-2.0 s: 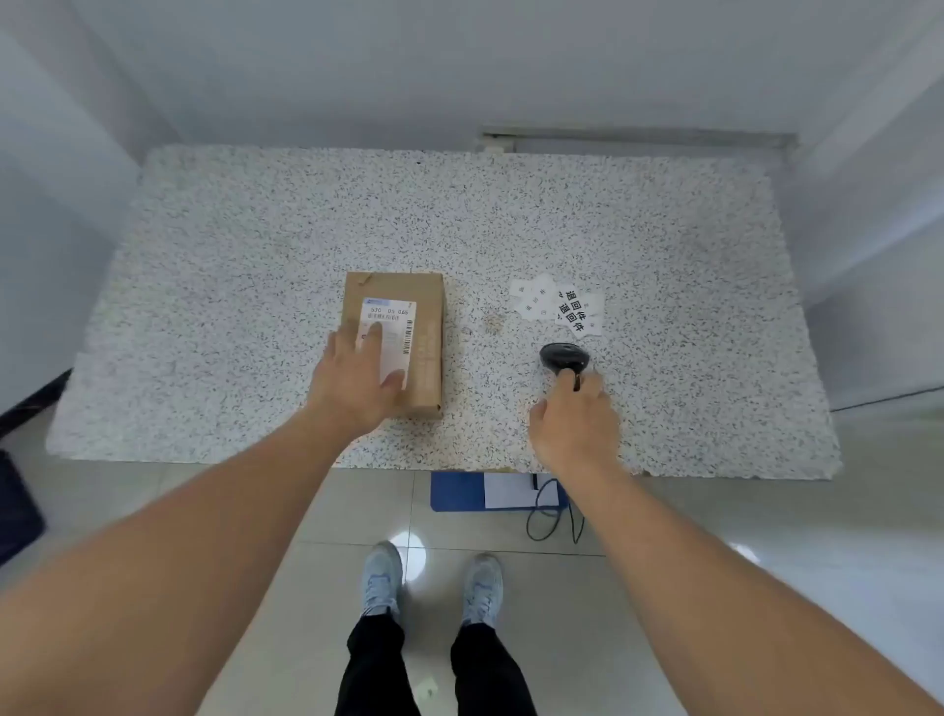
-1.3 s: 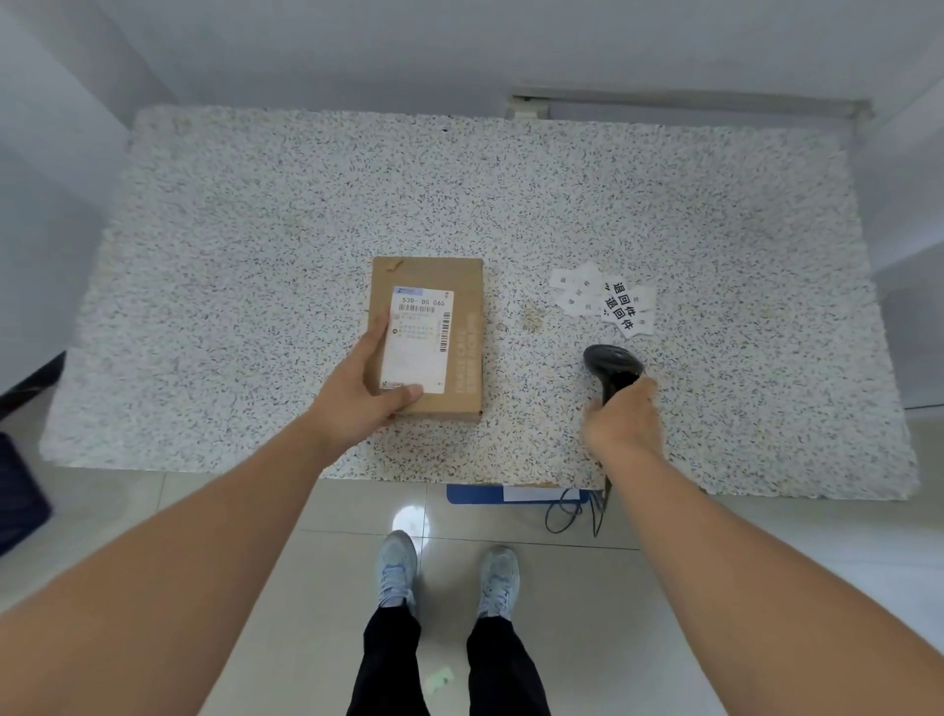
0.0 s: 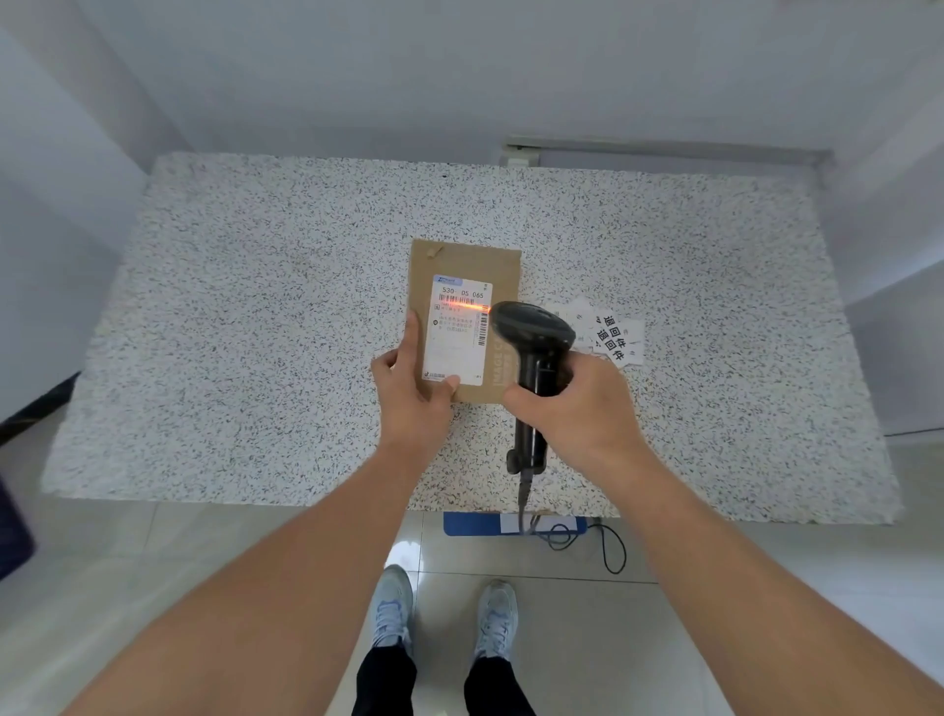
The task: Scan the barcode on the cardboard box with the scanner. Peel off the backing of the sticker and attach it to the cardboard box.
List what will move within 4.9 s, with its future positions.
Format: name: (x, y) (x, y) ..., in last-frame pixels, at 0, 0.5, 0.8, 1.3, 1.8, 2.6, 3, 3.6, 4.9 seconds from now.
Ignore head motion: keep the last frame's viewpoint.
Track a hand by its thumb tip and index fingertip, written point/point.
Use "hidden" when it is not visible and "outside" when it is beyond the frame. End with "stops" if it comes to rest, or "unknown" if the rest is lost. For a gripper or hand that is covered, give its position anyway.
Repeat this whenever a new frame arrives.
cardboard box: (463, 320) (462, 321) (462, 331) (466, 353) (463, 354) (464, 364) stops
black barcode scanner: (534, 369) (531, 370) (540, 373) (585, 394) (578, 408) (579, 420) stops
white sticker with small printed characters: hidden hidden hidden hidden hidden hidden (571, 316) (577, 294) (814, 104)
left hand: (444, 382)/(403, 312) (448, 380)/(405, 315) (450, 386)/(405, 321) (454, 397)/(413, 337) (458, 398)/(413, 335) (535, 302)/(536, 280) (554, 303)/(561, 292) (570, 280)/(566, 287) (746, 79)/(753, 101)
right hand: (507, 385)/(535, 401) (496, 388)/(530, 402) (516, 388)/(537, 398) (571, 409)/(589, 413) (556, 420)/(576, 425) (603, 334)/(597, 319) (554, 343)/(578, 319) (579, 286)/(584, 289) (801, 81)/(821, 60)

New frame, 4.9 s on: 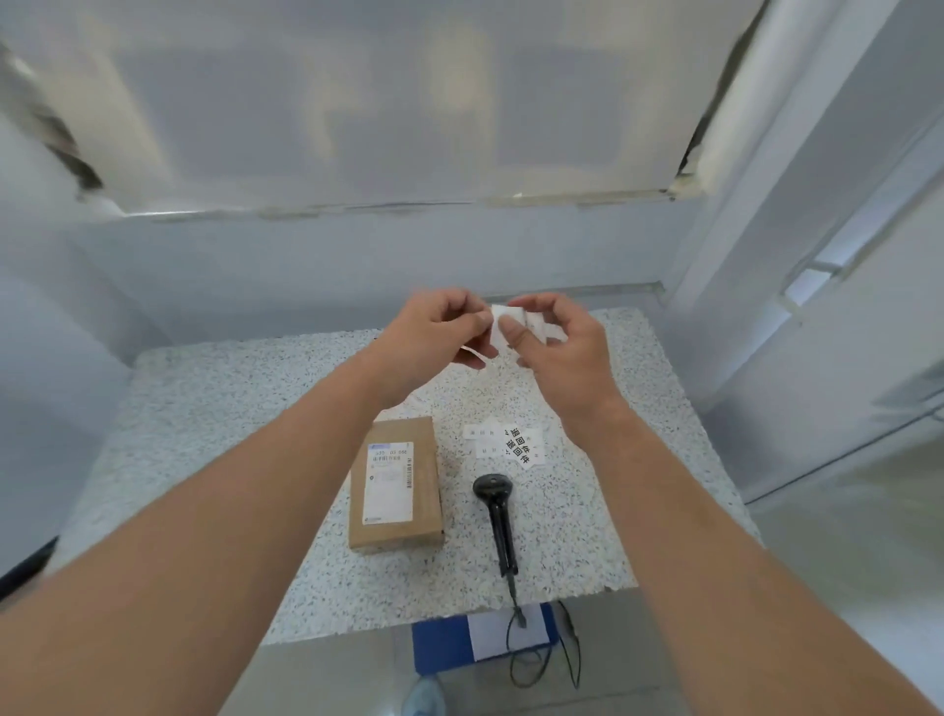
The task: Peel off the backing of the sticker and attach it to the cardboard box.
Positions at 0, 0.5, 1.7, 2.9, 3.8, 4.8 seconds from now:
white sticker with small printed characters: (519, 325) (551, 299) (490, 315) (490, 364) (481, 374) (396, 430)
left hand: (483, 319)/(487, 328) (518, 344)/(523, 330) (440, 357)/(452, 356) (473, 365)/(471, 372) (472, 377)/(468, 391) (332, 448)/(325, 466)
right hand: (503, 320)/(513, 308) (534, 299)/(540, 272) (467, 325)/(481, 288) (497, 377)/(493, 361) (485, 386)/(492, 382) (427, 433)/(426, 437)

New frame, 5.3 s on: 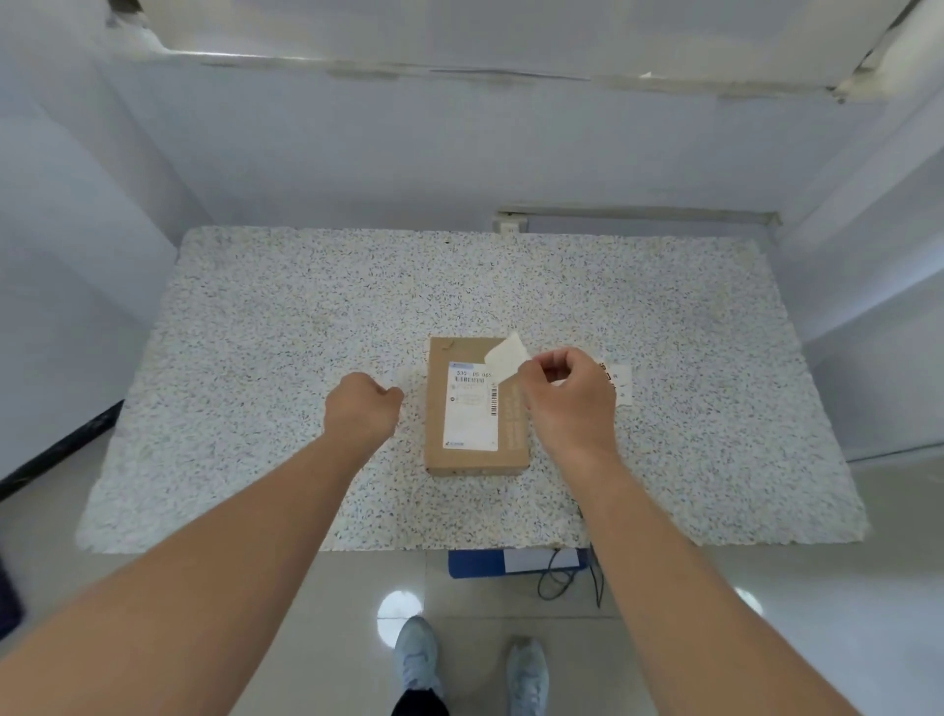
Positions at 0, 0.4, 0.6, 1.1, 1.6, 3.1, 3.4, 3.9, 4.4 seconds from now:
white sticker with small printed characters: (506, 357) (497, 350) (484, 348) (477, 351) (504, 337) (479, 348) stops
white sticker backing paper: (411, 393) (383, 416) stops
left hand: (391, 390)/(390, 414) (408, 365)/(396, 383) (477, 327)/(465, 354) (472, 341)/(467, 349) (479, 334)/(475, 342) (465, 345)/(455, 347) (461, 343)/(452, 346) (462, 344)/(449, 345) (470, 332)/(422, 332)
right hand: (530, 363)/(531, 366) (512, 355)/(519, 359) (499, 356)/(508, 360) (496, 358)/(504, 362) (525, 340)/(525, 344) (503, 345)/(501, 337) (503, 345)/(502, 340) (499, 348)/(503, 340) (489, 330)/(512, 332)

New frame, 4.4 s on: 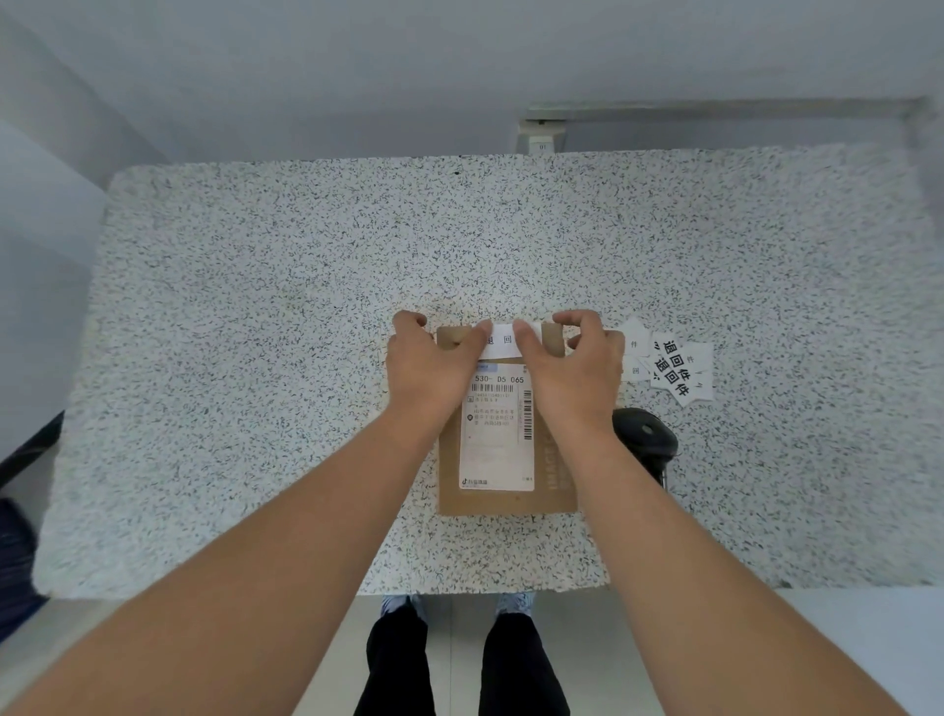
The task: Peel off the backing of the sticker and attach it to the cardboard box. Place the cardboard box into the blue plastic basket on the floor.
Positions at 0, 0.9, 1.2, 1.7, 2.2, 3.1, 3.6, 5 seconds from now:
cardboard box: (504, 419) (500, 420) (499, 421) (500, 420) (499, 421) (472, 386) hidden hidden
white sticker with small printed characters: (503, 340) (500, 343) (498, 343) (501, 346) (501, 357) (457, 282) hidden hidden
left hand: (492, 321)/(425, 316) (479, 343)/(413, 331) (478, 344)/(442, 353) (463, 373)/(411, 325) (490, 470)/(464, 393) (480, 499)/(409, 387) unknown
right hand: (519, 319)/(553, 316) (519, 335)/(550, 317) (524, 338)/(547, 315) (540, 369)/(563, 328) (516, 475)/(534, 407) (508, 477)/(527, 375) unknown

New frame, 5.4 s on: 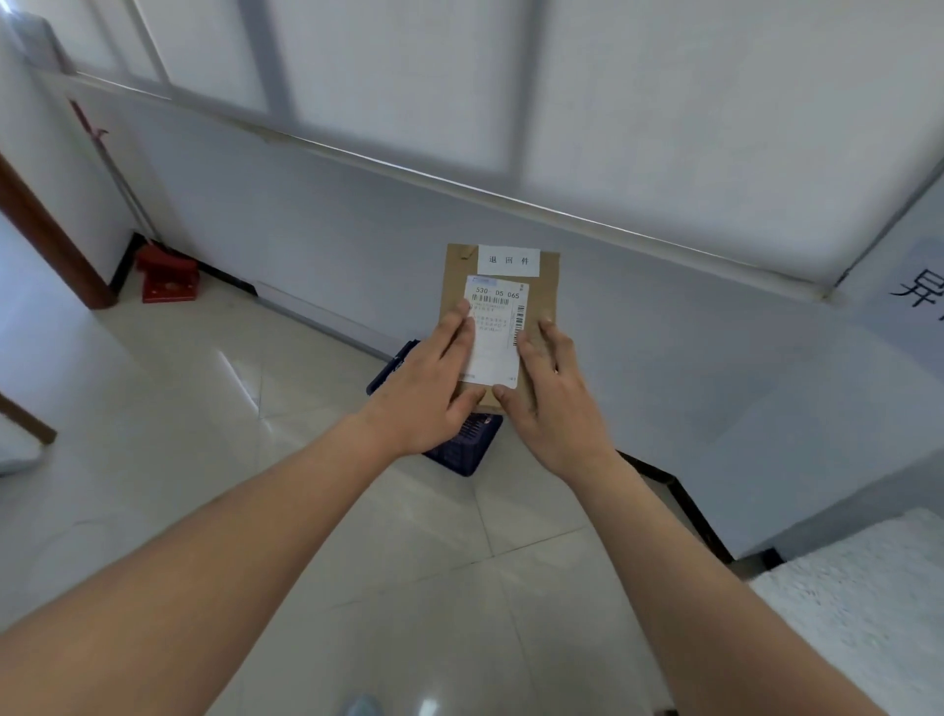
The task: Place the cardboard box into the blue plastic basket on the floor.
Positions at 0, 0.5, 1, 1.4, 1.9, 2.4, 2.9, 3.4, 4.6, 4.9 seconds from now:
cardboard box: (497, 325) (387, 279) (377, 247) (375, 239) (375, 255) (397, 273) (416, 320) (417, 360) (420, 391) (420, 390)
white sticker with small printed characters: (509, 261) (405, 235) (392, 217) (391, 215) (394, 235) (413, 257) (428, 304) (429, 346) (430, 378) (430, 377)
left hand: (481, 389)/(465, 321) (366, 320)/(361, 271) (360, 276)/(358, 240) (362, 259)/(362, 231) (355, 270)/(367, 250) (377, 287)/(388, 269) (400, 333)/(406, 315) (402, 374)/(413, 353) (404, 404)/(417, 385) (407, 402)/(418, 385)
right hand: (501, 385)/(525, 333) (378, 318)/(406, 283) (370, 277)/(394, 251) (366, 261)/(389, 242) (361, 270)/(385, 262) (383, 288)/(403, 280) (405, 336)/(421, 326) (408, 378)/(422, 366) (413, 408)/(424, 395) (414, 406)/(424, 394)

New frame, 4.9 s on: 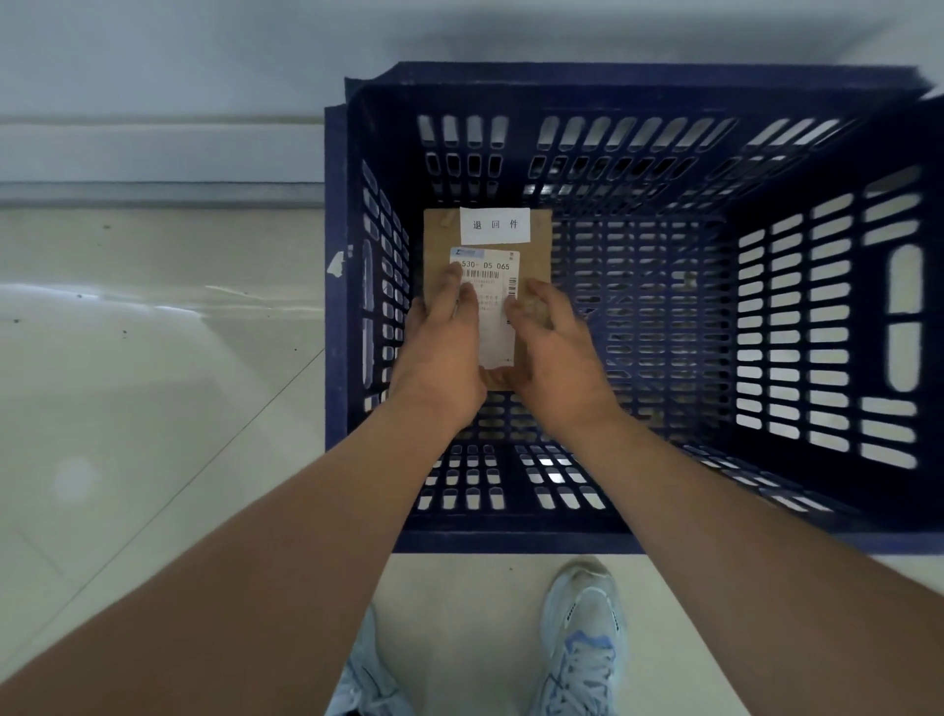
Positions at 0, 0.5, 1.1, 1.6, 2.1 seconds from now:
left hand: (472, 371)/(464, 280) (500, 382)/(489, 334) unknown
right hand: (509, 374)/(510, 302) (566, 351)/(554, 326) unknown

